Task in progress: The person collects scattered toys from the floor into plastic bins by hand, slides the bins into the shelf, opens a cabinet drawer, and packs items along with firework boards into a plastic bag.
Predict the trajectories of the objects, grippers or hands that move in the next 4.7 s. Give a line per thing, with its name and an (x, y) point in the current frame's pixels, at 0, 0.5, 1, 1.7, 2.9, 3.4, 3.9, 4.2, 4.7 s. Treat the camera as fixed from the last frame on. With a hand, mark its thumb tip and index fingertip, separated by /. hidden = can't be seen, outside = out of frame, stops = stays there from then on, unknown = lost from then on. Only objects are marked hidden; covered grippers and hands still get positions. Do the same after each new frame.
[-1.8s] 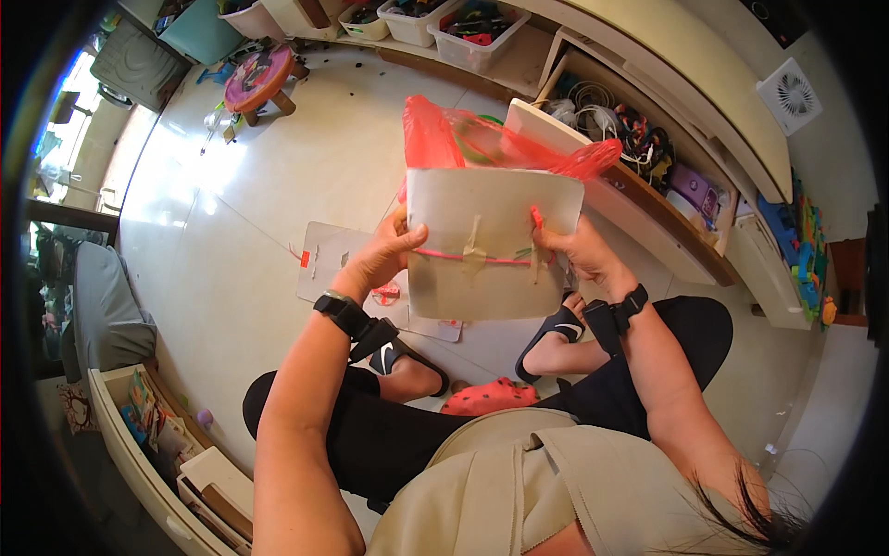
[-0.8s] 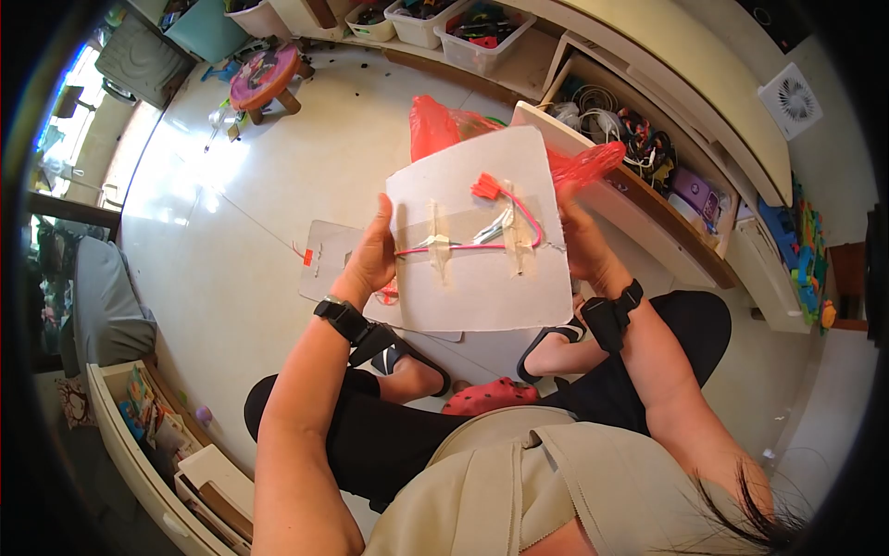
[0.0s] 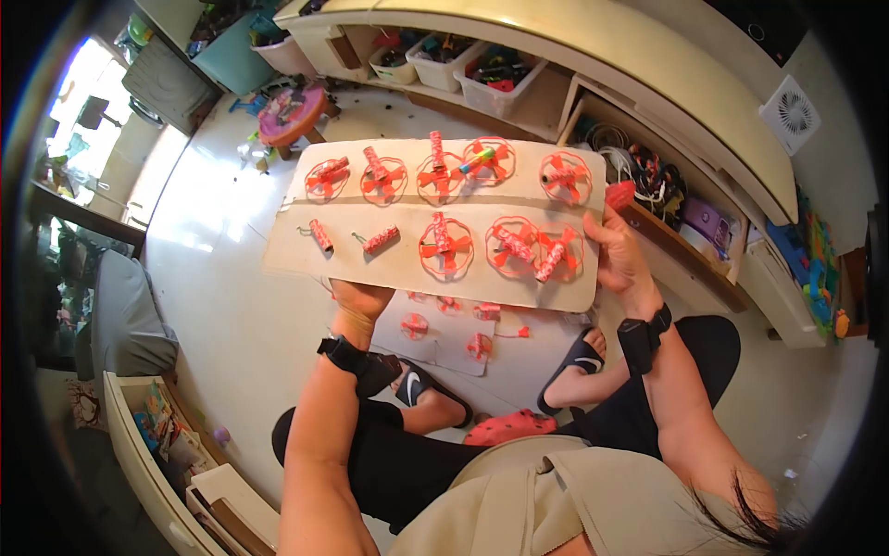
cardboard firework board with many red spinners: (442, 220) (407, 213) (412, 221) (488, 242) (511, 278) (482, 248) (481, 234) stops
left hand: (335, 233)/(368, 214) (365, 225)/(362, 213) (342, 225)/(378, 216) (413, 261)/(436, 263) (447, 298)/(450, 293) (443, 275)/(436, 270) (457, 296)/(439, 260) stops
right hand: (585, 212)/(571, 192) (522, 295)/(509, 269) (531, 293)/(521, 271) (561, 246)/(557, 252) (566, 232)/(565, 212) (541, 254)/(522, 249) (525, 284)/(537, 226) (527, 279)/(528, 244) (517, 293)/(527, 240)

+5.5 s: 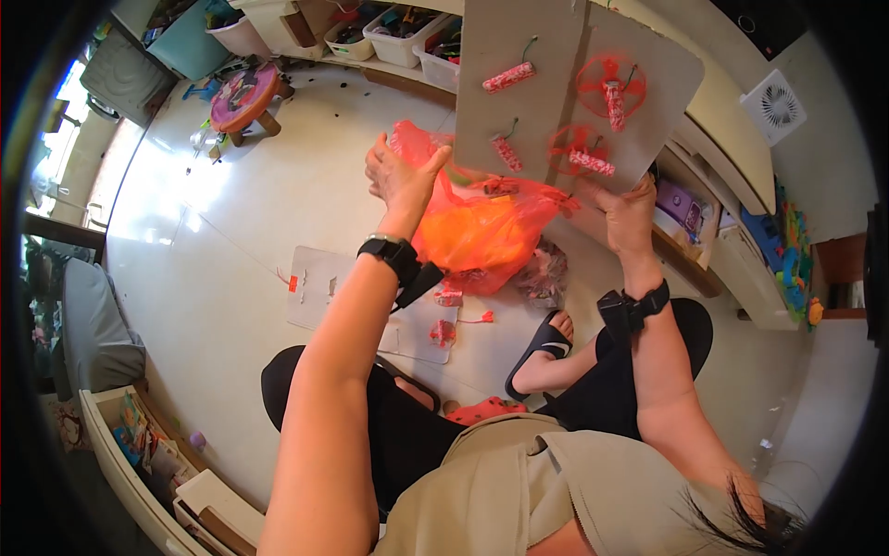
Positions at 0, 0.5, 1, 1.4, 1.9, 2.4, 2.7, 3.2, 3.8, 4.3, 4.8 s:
cardboard firework board with many red spinners: (567, 100) (547, 95) (499, 180) (482, 210) (476, 235) (485, 252) (482, 265) (452, 253) (482, 224) stops
cardboard firework board with five red spinners: (382, 309) (382, 309) (382, 309) (382, 309) (382, 309) (382, 309) (382, 309) (382, 309) (382, 309) (355, 303) (349, 296)
red plastic bag: (475, 222) (482, 217) (461, 241) (475, 256) (464, 257) (467, 228) (494, 252) (464, 252) (470, 215) stops
left hand: (444, 146)/(377, 134) (410, 164)/(406, 152) (386, 178)/(388, 185) (388, 175)/(395, 176) (366, 192)/(372, 189) (389, 191)/(388, 176) (449, 235)/(460, 211) (395, 210)/(407, 194) (310, 222)/(309, 220) (351, 316)/(346, 329) (332, 310)/(331, 316)
right hand: (582, 176)/(592, 150) (552, 159)/(557, 137) (546, 203)/(545, 195) (548, 231)/(537, 213) (547, 240)/(529, 225) (555, 245)/(536, 229) (528, 254)/(515, 244) (502, 220)/(501, 197) (443, 326)/(445, 312) (431, 287)/(438, 269) (436, 279)/(440, 264)

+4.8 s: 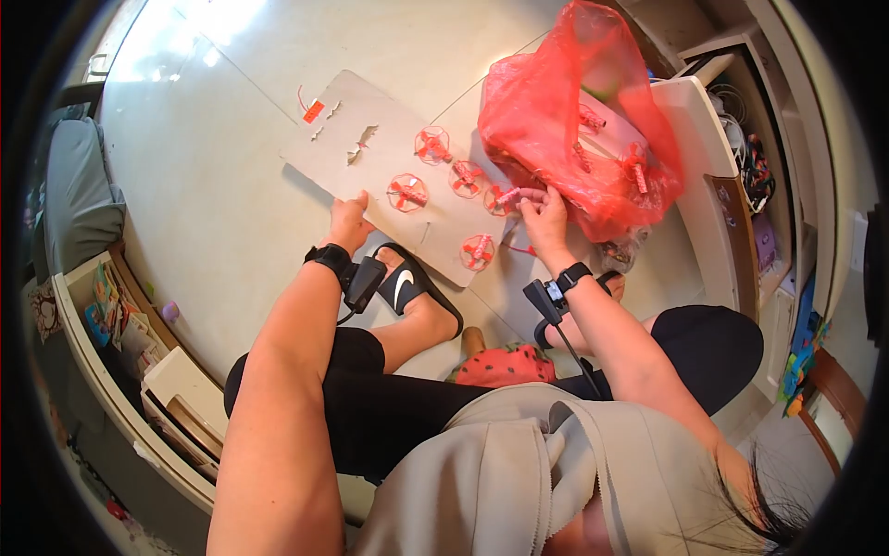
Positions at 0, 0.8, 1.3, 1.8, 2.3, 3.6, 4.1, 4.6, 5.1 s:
cardboard firework board with five red spinners: (399, 177) (361, 156) (324, 122) (393, 111) (426, 137) (515, 236) (516, 238) (506, 250) (499, 245)
left hand: (366, 186)/(361, 191) (291, 173)/(298, 162) (189, 162)/(204, 151) (256, 137)/(275, 121) (200, 153)/(178, 196) (376, 209)/(375, 167) (442, 230)/(428, 195) (406, 218)/(433, 200) (432, 224)/(432, 209)
right hand: (522, 195)/(530, 178) (506, 219)/(503, 221) (564, 213)/(511, 192) (604, 206)/(578, 202) (651, 227)/(652, 204) (613, 239)/(596, 211) (593, 231)/(594, 224) (596, 249)/(597, 250) (593, 225)/(587, 228)

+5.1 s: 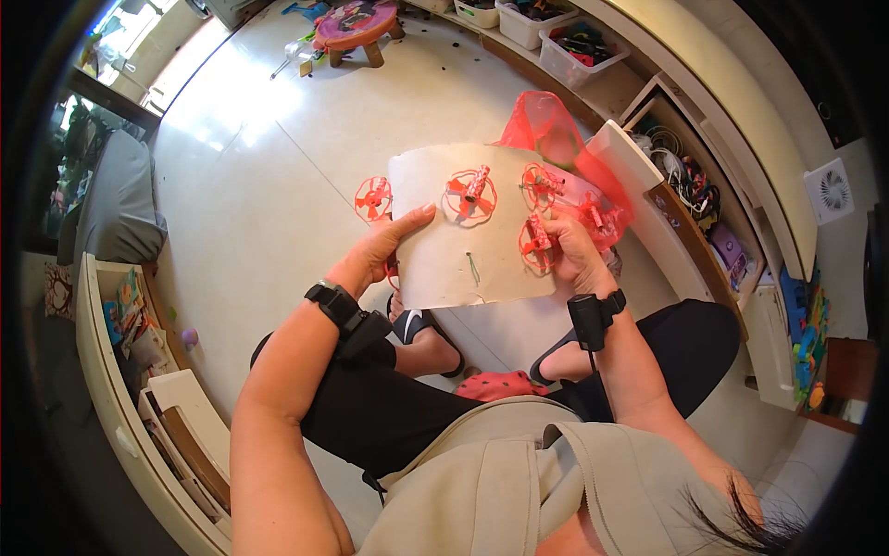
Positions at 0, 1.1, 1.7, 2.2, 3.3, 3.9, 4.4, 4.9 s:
cardboard firework board with five red spinners: (472, 225) (569, 161) (658, 155) (657, 141) (609, 168) (611, 167) (635, 154) (640, 153)
red plastic bag: (569, 167) (569, 167) (569, 167) (569, 167) (569, 167) (569, 167) (569, 167) (568, 187)
left hand: (431, 204)/(432, 216) (493, 122)/(485, 122) (594, 147)/(571, 116) (584, 139)/(583, 103) (560, 146)/(559, 151) (551, 133)/(553, 147) (494, 151)/(442, 131) (546, 133)/(521, 91)
right hand: (535, 213)/(531, 216) (624, 200)/(626, 165) (691, 203)/(699, 175) (674, 195)/(675, 176) (649, 200)/(639, 187) (656, 202)/(654, 183) (659, 194)/(670, 176) (661, 193)/(671, 179)

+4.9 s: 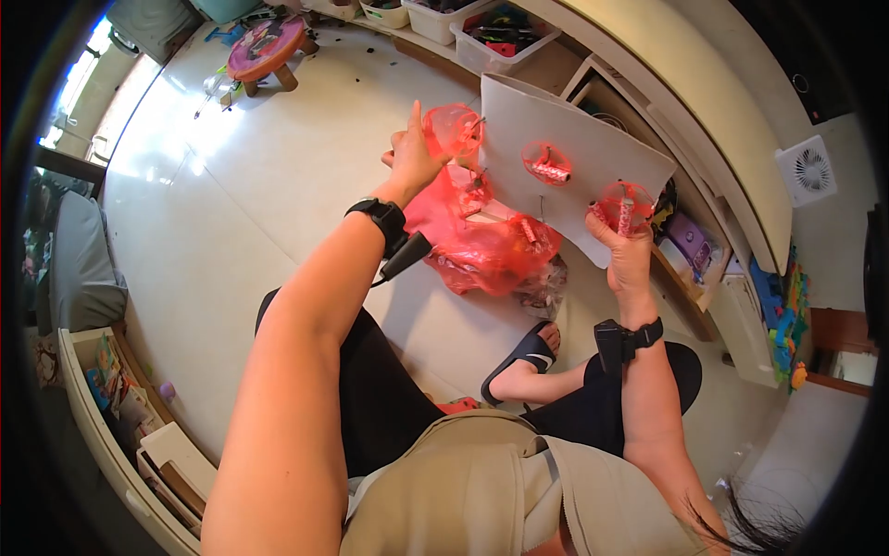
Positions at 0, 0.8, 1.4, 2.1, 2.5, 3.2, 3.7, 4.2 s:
cardboard firework board with five red spinners: (563, 167) (508, 223) (530, 198) (493, 207) (492, 216) (468, 205) (438, 217) (439, 215)
red plastic bag: (475, 222) (458, 248) (459, 244) (460, 240) (456, 244) (461, 228) (460, 216) (451, 228)
left hand: (454, 152)/(421, 107) (386, 131)/(394, 139) (445, 233)/(469, 198) (419, 254)/(433, 265) (387, 248)/(390, 260) (398, 254)/(401, 260) (402, 273)/(409, 275) (407, 248)/(403, 227)
right hand: (591, 215)/(604, 195) (535, 255)/(535, 229) (542, 228)/(553, 209) (516, 242)/(517, 210) (541, 229)/(517, 210) (484, 206)/(469, 195) (478, 235)/(443, 187) (535, 255)/(525, 223)

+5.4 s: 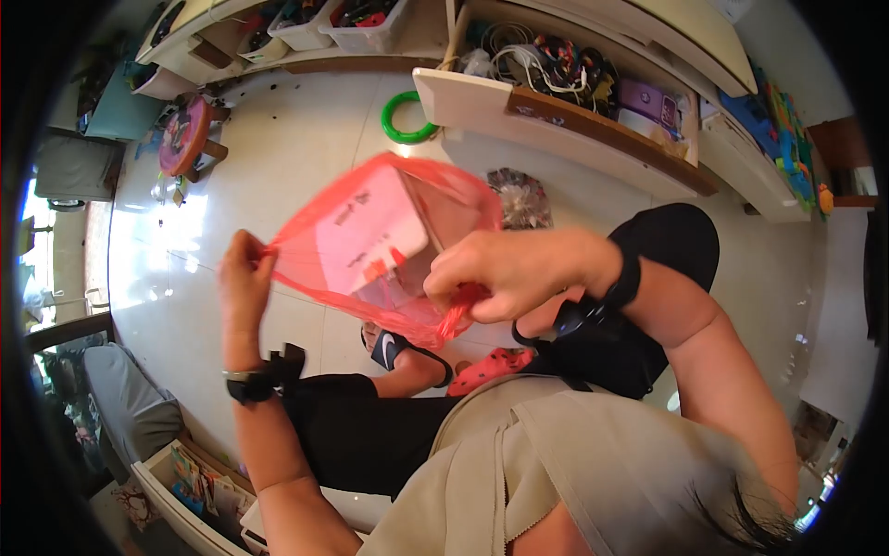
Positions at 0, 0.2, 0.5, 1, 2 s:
cardboard firework board with five red spinners: (389, 234) (394, 252) (401, 244) hidden hidden
red plastic bag: (389, 247) (405, 256) (419, 250) (425, 226) (424, 213)
left hand: (271, 245)/(258, 248) (322, 231)/(309, 233) (364, 225)/(346, 234) (386, 290)/(348, 186) (374, 240)/(386, 228)
right hand: (480, 310)/(457, 306) (451, 280)/(426, 273) (438, 224)/(405, 181) (402, 262)/(380, 264) (414, 293)/(408, 288)

